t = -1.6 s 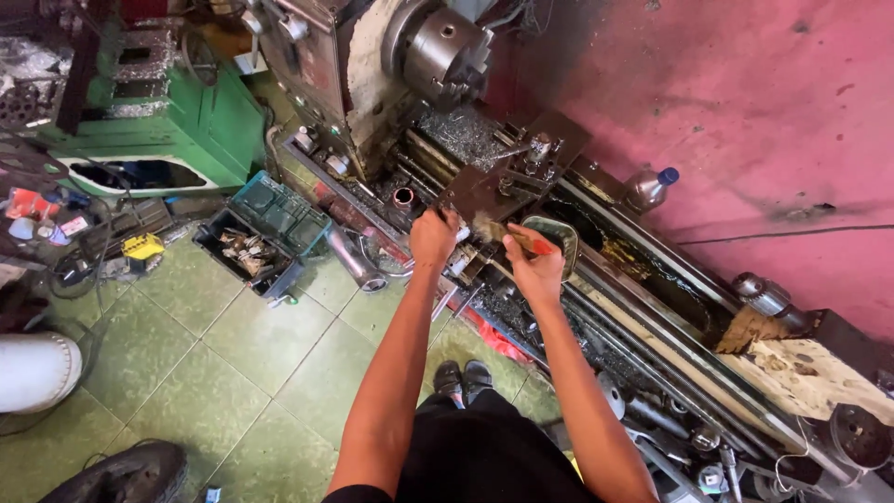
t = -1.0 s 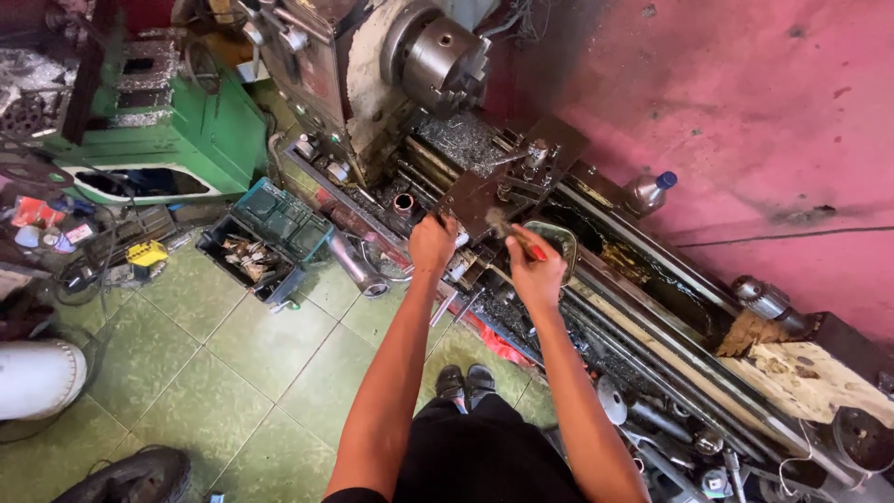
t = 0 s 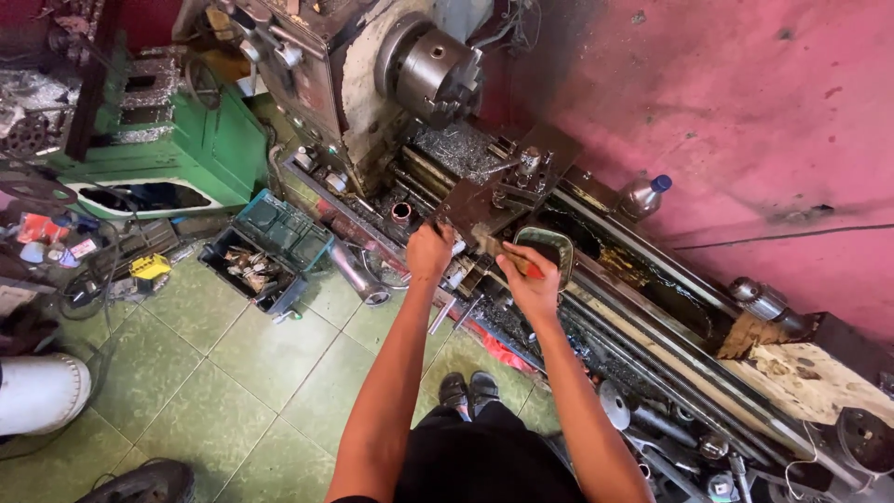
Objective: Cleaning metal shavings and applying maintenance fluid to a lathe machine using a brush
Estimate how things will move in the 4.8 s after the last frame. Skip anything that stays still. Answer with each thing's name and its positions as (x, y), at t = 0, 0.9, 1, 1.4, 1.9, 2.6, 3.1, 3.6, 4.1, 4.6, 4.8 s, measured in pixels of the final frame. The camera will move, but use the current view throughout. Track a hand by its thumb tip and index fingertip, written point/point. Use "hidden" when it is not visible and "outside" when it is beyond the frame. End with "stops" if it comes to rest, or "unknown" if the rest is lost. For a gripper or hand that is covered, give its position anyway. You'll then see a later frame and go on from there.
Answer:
paintbrush with orange-red handle: (508, 256) (511, 261) (520, 256) (519, 257) (513, 260) (523, 254) (515, 236) (513, 232) (527, 222) (541, 228) (544, 231)
right hand: (496, 257)/(501, 244) (493, 256)/(500, 247) (510, 254)/(515, 246) (501, 256)/(508, 251) (498, 255)/(505, 252) (505, 250)/(514, 242) (505, 239)/(508, 225) (500, 240)/(501, 223) (519, 225)/(526, 212) (532, 228)/(537, 214) (536, 230)/(541, 217)

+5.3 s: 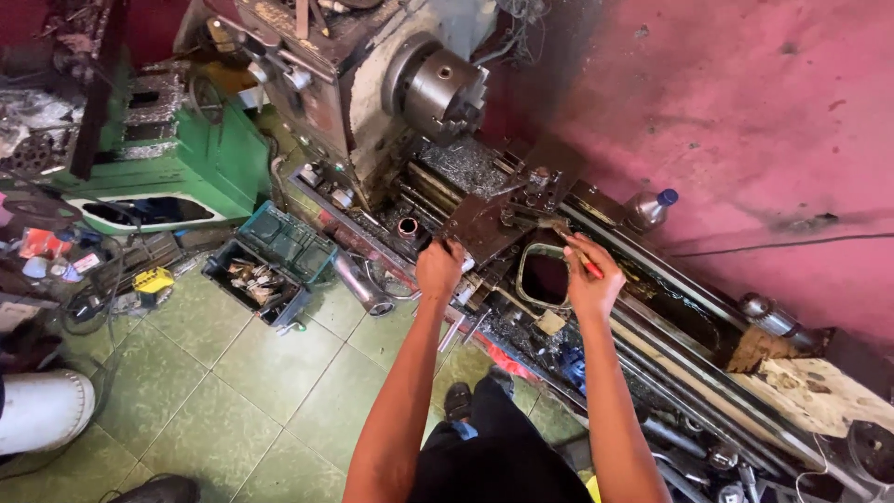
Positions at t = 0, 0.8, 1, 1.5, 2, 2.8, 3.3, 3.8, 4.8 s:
paintbrush with orange-red handle: (576, 249) (589, 235) (610, 233) (601, 220) (602, 209) (605, 224) (596, 238) (598, 235) (600, 228)
right hand: (563, 248)/(567, 241) (575, 238)/(579, 230) (599, 237)/(605, 227) (587, 219)/(590, 212) (586, 208)/(593, 200) (590, 222)/(597, 216) (579, 234)/(587, 230) (588, 234)/(593, 231) (601, 226)/(595, 220)

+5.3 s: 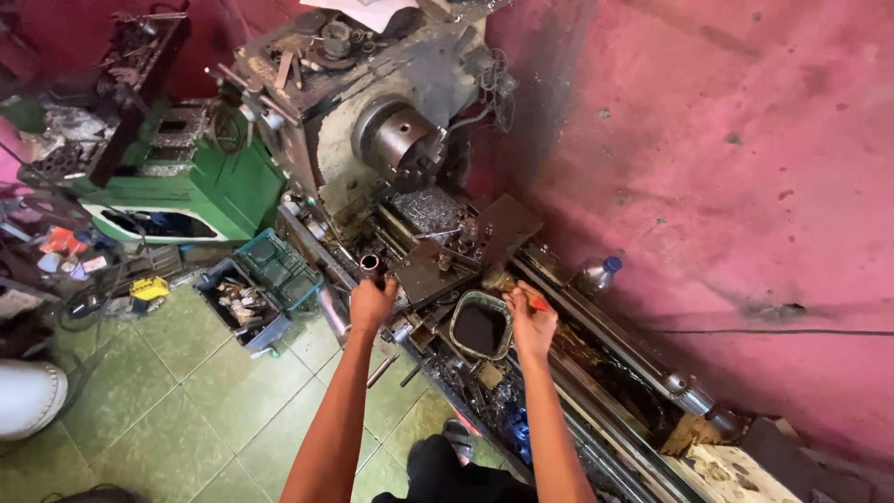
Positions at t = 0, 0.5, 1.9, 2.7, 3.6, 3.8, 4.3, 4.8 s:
paintbrush with orange-red handle: (520, 293) (485, 302) (506, 295) (540, 304) (530, 304) (534, 310) stops
square plastic tub of dark oil: (479, 326) (479, 326) (479, 326) (489, 333) (402, 278) (406, 274) stops
left hand: (402, 282)/(394, 298) (403, 284)/(397, 296) (410, 294)/(385, 280) (465, 335)/(451, 329) (379, 298)/(371, 297) (386, 294)/(376, 296) (395, 291)/(390, 303) (378, 294)/(383, 305)
right hand: (514, 293)/(517, 286) (479, 296)/(482, 291) (504, 292)/(505, 285) (547, 308)/(547, 299) (541, 310)/(538, 303) (543, 313)/(541, 306) stops

